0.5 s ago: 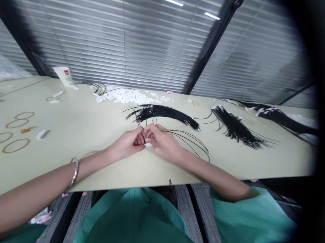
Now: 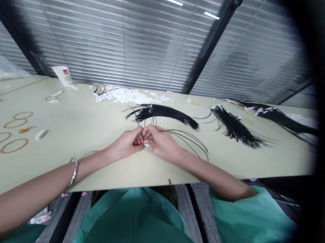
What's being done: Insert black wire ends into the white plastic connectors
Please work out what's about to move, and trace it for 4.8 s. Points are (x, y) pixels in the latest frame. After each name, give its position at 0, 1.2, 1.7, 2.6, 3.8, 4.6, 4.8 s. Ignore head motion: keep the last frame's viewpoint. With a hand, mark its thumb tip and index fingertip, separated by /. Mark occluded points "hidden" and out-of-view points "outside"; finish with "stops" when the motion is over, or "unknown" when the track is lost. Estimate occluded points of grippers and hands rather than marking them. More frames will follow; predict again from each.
small bunch of thin black wires: (181, 135) (177, 134) (156, 122) (157, 126) (156, 125) (170, 131) (170, 133)
left hand: (144, 146)/(143, 140) (144, 146)/(144, 139) (144, 141)/(142, 125) (144, 150)/(138, 132) (145, 149)/(142, 136) (144, 146)/(149, 139) (142, 145)/(149, 139)
right hand: (149, 140)/(146, 136) (147, 140)/(145, 133) (148, 132)/(154, 122) (149, 138)/(160, 126) (149, 135)/(159, 129) (149, 135)/(156, 132) (150, 135)/(157, 135)

